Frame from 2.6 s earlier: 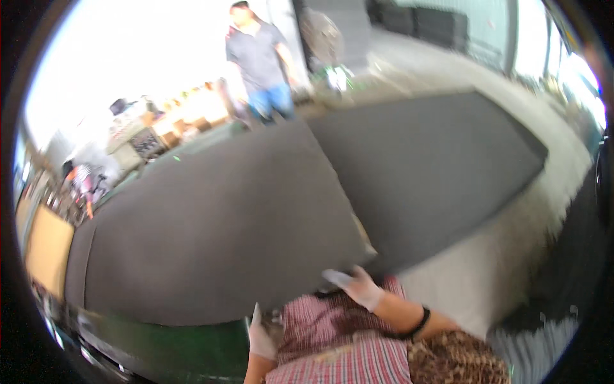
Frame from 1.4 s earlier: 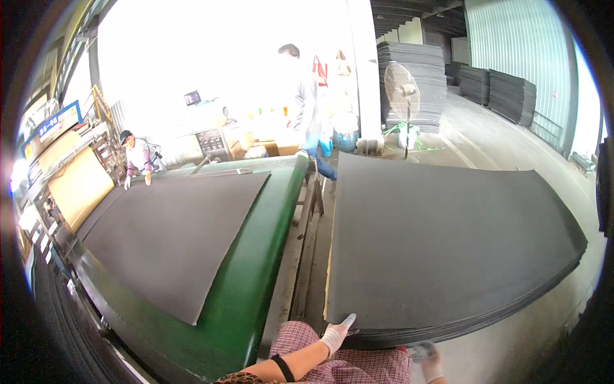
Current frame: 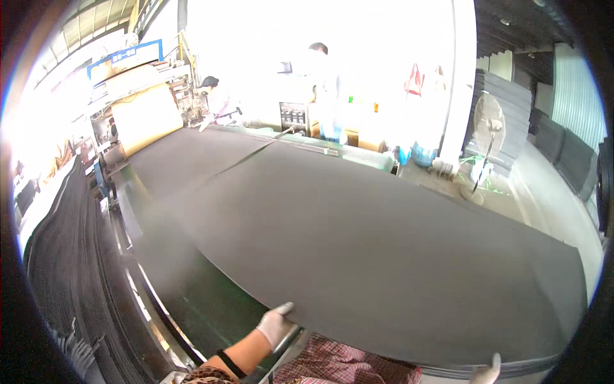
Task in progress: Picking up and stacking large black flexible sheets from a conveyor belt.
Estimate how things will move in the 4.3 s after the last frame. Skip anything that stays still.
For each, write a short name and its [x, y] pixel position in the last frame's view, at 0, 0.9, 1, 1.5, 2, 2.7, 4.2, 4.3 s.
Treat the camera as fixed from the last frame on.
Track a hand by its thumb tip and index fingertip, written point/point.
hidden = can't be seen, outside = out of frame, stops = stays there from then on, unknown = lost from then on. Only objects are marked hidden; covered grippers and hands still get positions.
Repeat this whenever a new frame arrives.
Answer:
large black flexible sheet: [369, 250] [341, 243] [342, 240] [295, 219] [171, 163] stops
large black flexible sheet: hidden [545, 288] [545, 288] [545, 288] [554, 263] [516, 273] [306, 249] [299, 246]
left hand: [290, 305]/[303, 305] [334, 332]/[345, 331] [326, 331]/[328, 332] [291, 318]/[292, 318] [323, 313]/[324, 306] [412, 312]/[407, 303] [311, 307]/[319, 303] [309, 302]/[317, 298]
right hand: [498, 351]/[490, 342] [418, 346]/[410, 350] [423, 343]/[411, 341] [394, 349]/[397, 334] [449, 313]/[449, 310] [499, 344]/[492, 339] [401, 335]/[414, 320] [410, 335]/[417, 319]

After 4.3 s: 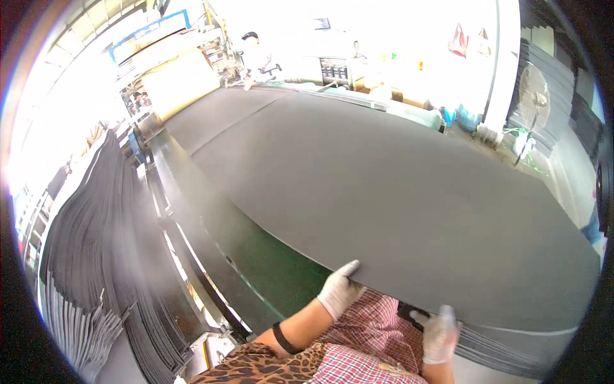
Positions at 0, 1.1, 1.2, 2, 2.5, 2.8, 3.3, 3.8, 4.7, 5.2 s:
large black flexible sheet: [379, 197] [356, 196] [360, 189] [279, 119] [279, 119] [279, 119] [279, 119] [279, 119] hidden hidden
large black flexible sheet: [528, 346] [528, 346] [528, 346] [556, 265] [530, 243] [457, 234] [401, 206] [385, 190] [375, 192] [228, 112]
large black flexible sheet: hidden hidden hidden hidden hidden hidden hidden [550, 348] [550, 348] [573, 273]
left hand: [357, 263]/[365, 260] [262, 257]/[273, 254] [273, 253]/[281, 247] [457, 285]/[455, 283] [340, 238]/[343, 233] [216, 215]/[234, 216] [361, 279]/[377, 284] [383, 278]/[398, 273] [287, 258]/[294, 259] [439, 290]/[435, 272]
right hand: [455, 310]/[462, 293] [447, 326]/[455, 308] [450, 324]/[455, 309] [507, 342]/[499, 337] [513, 354]/[508, 342] [527, 366]/[522, 359] [513, 341]/[507, 330] [462, 308]/[465, 296] [450, 327]/[458, 310] [547, 273]/[552, 270]

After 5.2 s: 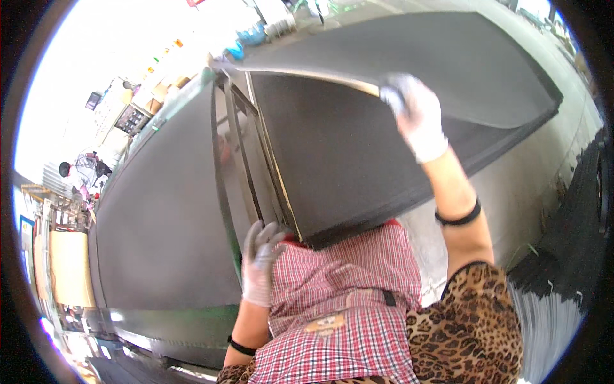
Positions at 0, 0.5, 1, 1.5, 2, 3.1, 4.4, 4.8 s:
large black flexible sheet: [413, 67] [384, 91] [220, 179] [187, 230] [164, 230] [154, 243] [86, 294] [86, 294]
large black flexible sheet: hidden hidden hidden hidden [463, 171] [463, 171] [347, 94] [338, 98]
left hand: [268, 246]/[262, 225] [307, 210]/[303, 205] [160, 294]/[165, 281] [254, 298]/[250, 286] [208, 279]/[215, 268] [242, 279]/[247, 280] [305, 205]/[307, 200] [290, 222]/[297, 211]
right hand: [384, 96]/[389, 85] [442, 168]/[434, 167] [466, 180]/[453, 175] [384, 245]/[381, 231] [377, 178]/[379, 165] [321, 237]/[321, 217] [392, 219]/[390, 207] [442, 156]/[428, 153]

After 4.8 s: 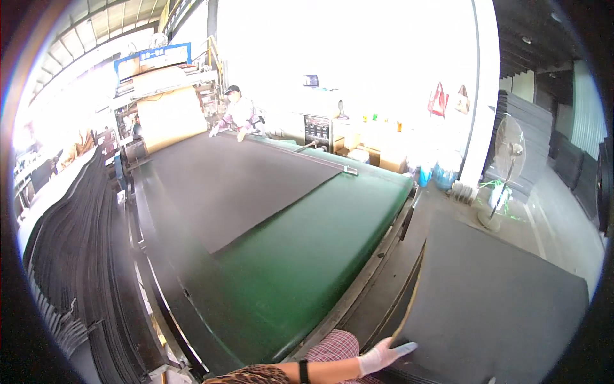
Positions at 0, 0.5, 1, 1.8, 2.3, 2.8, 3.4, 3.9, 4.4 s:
large black flexible sheet: [494, 302] [363, 286] [345, 259] [345, 266] [349, 266] [342, 245] stops
large black flexible sheet: hidden hidden hidden [536, 331] [536, 331] [517, 301] [500, 306] [380, 293] [340, 270]
left hand: [409, 345]/[412, 342] [196, 264]/[207, 263] [296, 320]/[310, 323] [309, 318]/[320, 318] [257, 315]/[264, 314] [364, 344]/[368, 332] [424, 351]/[425, 346] [219, 264]/[230, 261] [310, 349]/[314, 338]

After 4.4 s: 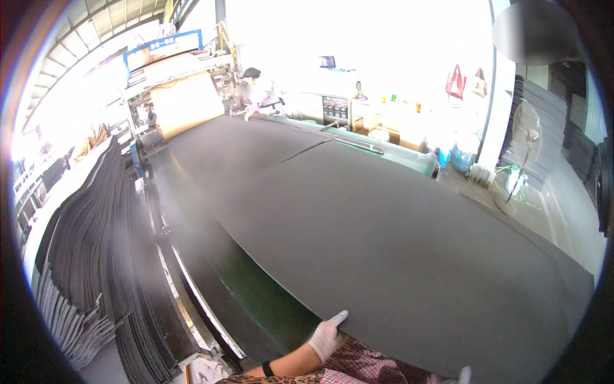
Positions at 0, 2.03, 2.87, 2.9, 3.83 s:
large black flexible sheet: [393, 240] [351, 220] [294, 178] stops
large black flexible sheet: hidden [509, 297] [502, 280] [504, 279] [391, 253]
left hand: [351, 325]/[353, 315] [302, 299]/[303, 297] [437, 312]/[440, 311] [438, 313]/[439, 312] [251, 256]/[256, 255]
right hand: [469, 367]/[459, 357] [431, 346]/[442, 329] [455, 367]/[461, 357] [463, 369]/[464, 361] [505, 373]/[497, 370]

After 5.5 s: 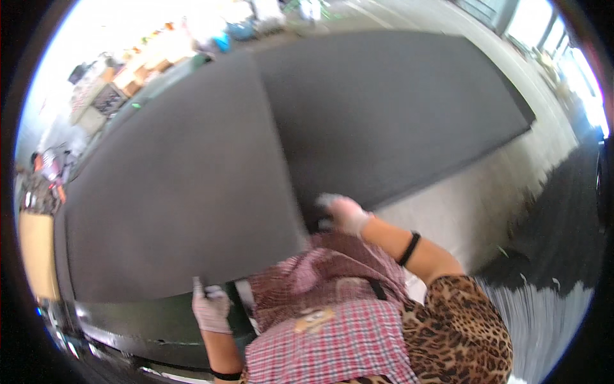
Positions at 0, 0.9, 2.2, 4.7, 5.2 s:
large black flexible sheet: [182, 187] [106, 208] [106, 208] hidden hidden
large black flexible sheet: [389, 110] [348, 99] [194, 199] [99, 213] [99, 213]
large black flexible sheet: hidden hidden hidden [360, 96] [323, 111]
left hand: [197, 280]/[206, 279] [312, 168]/[302, 164] [227, 278]/[235, 268] [310, 191]/[308, 184] [235, 229]/[235, 220]
right hand: [324, 224]/[320, 204] [378, 179]/[375, 173] [377, 241]/[363, 229] [406, 202]/[396, 198] [429, 175]/[413, 174]

